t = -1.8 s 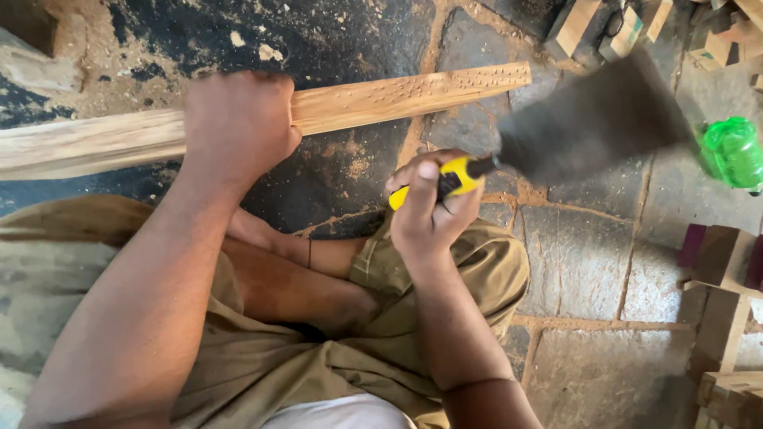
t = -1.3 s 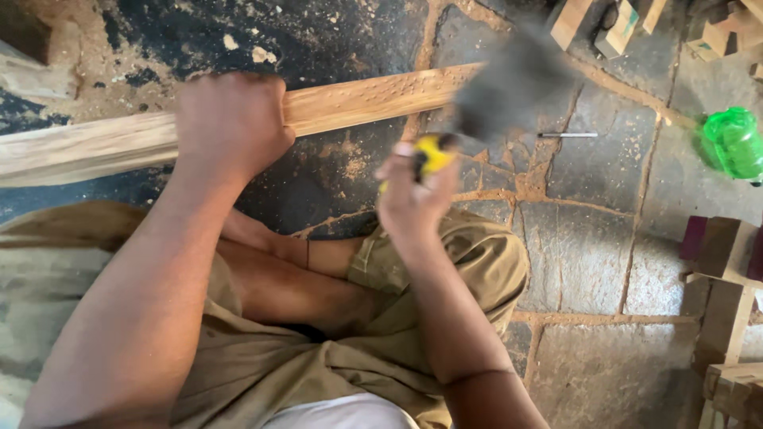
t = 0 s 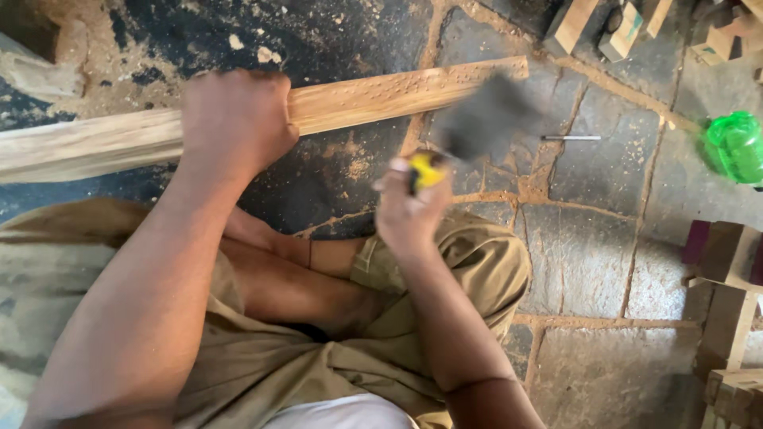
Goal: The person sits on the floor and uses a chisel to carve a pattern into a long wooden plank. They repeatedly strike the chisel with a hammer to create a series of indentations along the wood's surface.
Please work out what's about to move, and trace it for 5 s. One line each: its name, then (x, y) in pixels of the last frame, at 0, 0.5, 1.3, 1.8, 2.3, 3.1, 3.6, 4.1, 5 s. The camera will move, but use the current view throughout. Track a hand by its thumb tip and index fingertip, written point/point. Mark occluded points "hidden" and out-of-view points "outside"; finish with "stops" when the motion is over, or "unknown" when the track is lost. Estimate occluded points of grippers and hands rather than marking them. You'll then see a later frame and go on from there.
long wooden plank: (310, 108) (304, 109) (303, 116) (305, 115) (293, 114) (293, 109) (295, 111) stops
wide chisel with yellow-black handle: (467, 135) (377, 100) (424, 128) (351, 92) (352, 95) (354, 101) (394, 84) (451, 97) (457, 121)
left hand: (279, 112)/(273, 104) (278, 125)/(265, 107) (274, 123)/(267, 113) (279, 130)/(263, 120) (274, 127)/(250, 113) (271, 128)/(252, 112) (271, 126)/(251, 109) (272, 120)/(261, 107) (271, 119)/(259, 106)
right hand: (398, 160)/(404, 156) (372, 153)/(381, 150) (371, 163)/(382, 163) (351, 150)/(361, 149) (345, 163)/(354, 154) (343, 163)/(353, 160) (364, 155)/(369, 154) (373, 164)/(380, 158) (368, 166)/(376, 163)

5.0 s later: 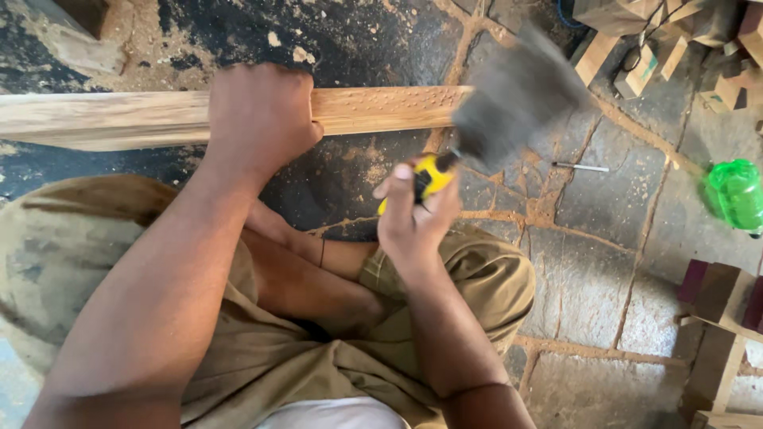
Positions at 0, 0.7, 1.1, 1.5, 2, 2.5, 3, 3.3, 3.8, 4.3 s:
long wooden plank: (331, 110) (319, 107) (365, 117) (366, 116) (363, 113) (367, 115) (370, 111) (371, 109) (372, 115) (380, 111)
wide chisel with yellow-black handle: (489, 131) (387, 97) (538, 139) (468, 118) (432, 101) (464, 106) (534, 131) (435, 106) (468, 105) (551, 136)
left hand: (304, 112)/(294, 98) (298, 119)/(281, 98) (253, 130)/(238, 99) (316, 130)/(298, 114) (317, 81)/(291, 94) (314, 80)/(287, 94) (316, 78)/(288, 95) (317, 78)/(287, 92) (322, 78)/(292, 97) (325, 79)/(299, 94)
right hand: (397, 167)/(404, 164) (370, 160)/(377, 157) (464, 188)/(468, 180) (415, 175)/(420, 174) (403, 161)/(405, 163) (425, 165)/(432, 163) (441, 171)/(443, 173) (410, 164)/(417, 162) (424, 163)/(431, 164) (448, 168)/(452, 168)

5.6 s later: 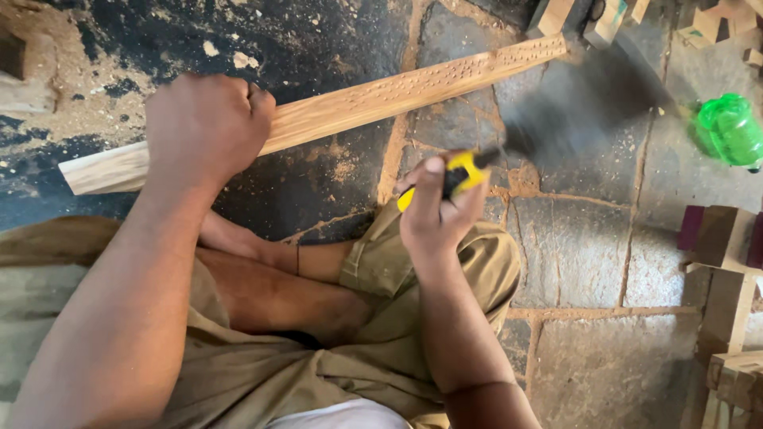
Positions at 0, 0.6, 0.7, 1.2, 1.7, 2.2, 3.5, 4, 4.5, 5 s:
wide chisel with yellow-black handle: (542, 129) (382, 102) (412, 90) (447, 91) (537, 150) (519, 173) (474, 135) (363, 107) (352, 99) (363, 93)
right hand: (418, 158)/(424, 160) (387, 154)/(393, 156) (388, 157)/(395, 154) (391, 160)/(399, 160) (401, 167)/(405, 169) (394, 168)/(387, 172) (388, 162)/(396, 162) (356, 165)/(368, 158) (346, 161)/(356, 159) (352, 166)/(362, 157)

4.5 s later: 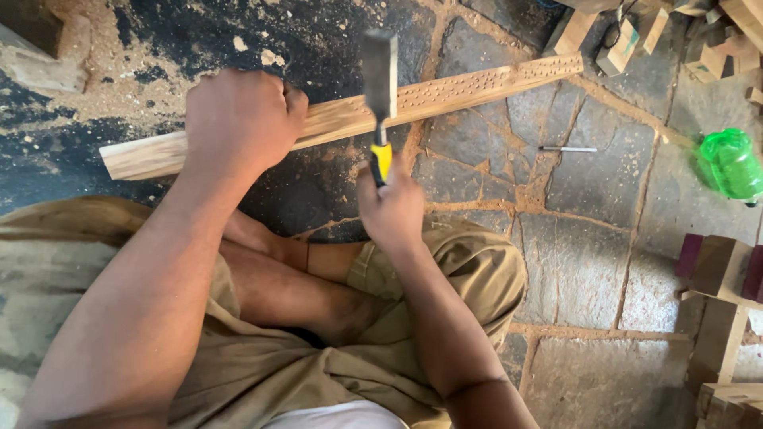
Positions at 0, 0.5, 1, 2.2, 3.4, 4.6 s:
wide chisel with yellow-black handle: (380, 104) (392, 99) (456, 94) (398, 109) (348, 122) (482, 170)
left hand: (297, 92)/(272, 110) (296, 91)/(272, 108) (291, 92)/(267, 111) (287, 93)/(265, 112) (257, 96)/(227, 117) (264, 99)/(233, 119)
right hand: (369, 163)/(379, 162) (374, 168)/(384, 161) (382, 170)/(392, 166) (374, 174)/(387, 172) (358, 178)/(366, 178) (379, 176)/(388, 176)

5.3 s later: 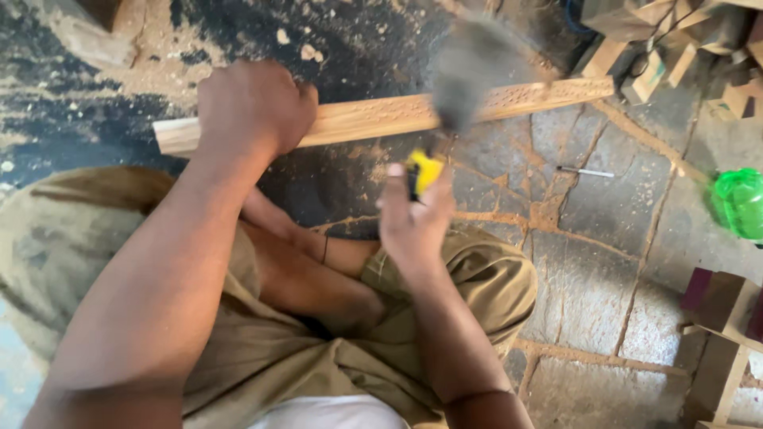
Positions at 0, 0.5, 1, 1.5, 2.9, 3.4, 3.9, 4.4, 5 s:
long wooden plank: (385, 116) (385, 115) (384, 115) (381, 117) (381, 117) (376, 123) (386, 114) (395, 124) (406, 114)
wide chisel with yellow-black handle: (453, 110) (521, 158) (525, 179) (430, 134) (381, 117) (394, 108) (488, 133) (561, 159) (461, 120)
left hand: (303, 87)/(272, 106) (303, 84)/(275, 100) (299, 87)/(271, 101) (291, 81)/(267, 95) (291, 81)/(267, 93) (292, 79)/(268, 94) (294, 80)/(267, 93) (237, 88)/(213, 124) (312, 160)/(279, 114)
right hand: (389, 175)/(399, 172) (404, 181)/(414, 179) (401, 181)/(408, 177) (375, 170)/(386, 169) (367, 172)/(380, 171) (368, 176)/(377, 176) (398, 183)/(411, 175) (461, 188)/(470, 185) (412, 186)/(418, 187)

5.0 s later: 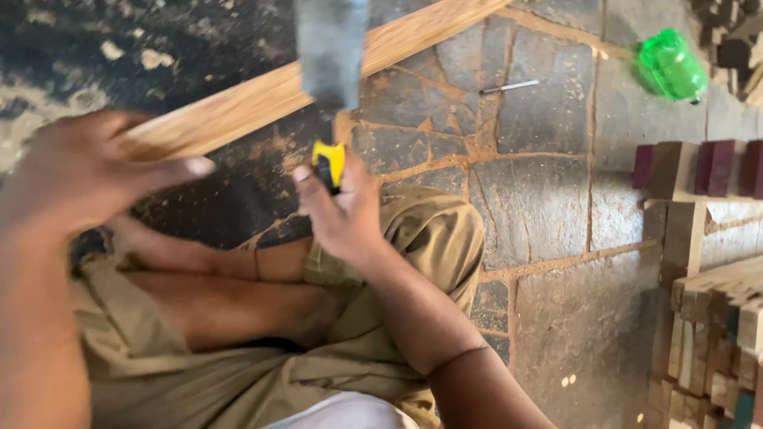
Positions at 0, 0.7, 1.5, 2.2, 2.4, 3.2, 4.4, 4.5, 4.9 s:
long wooden plank: (286, 91) (338, 56) (338, 62) (343, 63) (346, 62) (337, 61) (354, 56) (345, 65) (349, 63)
wide chisel with yellow-black handle: (330, 83) (254, 103) (347, 108) (192, 98) (370, 140) (352, 114) (284, 67) (364, 110) (387, 115)
left hand: (194, 173)/(140, 131) (186, 158)/(178, 119) (195, 155)/(183, 118) (194, 164)/(186, 127) (194, 161)/(182, 125) (187, 159)/(178, 123) (192, 161)/(182, 119) stops
right hand: (302, 171)/(312, 169) (223, 188)/(239, 176) (243, 191)/(253, 185) (216, 184)/(233, 173) (245, 198)/(257, 184) (242, 185)/(257, 177) (239, 181)/(253, 174) (242, 186)/(257, 176) (267, 183)/(276, 178)

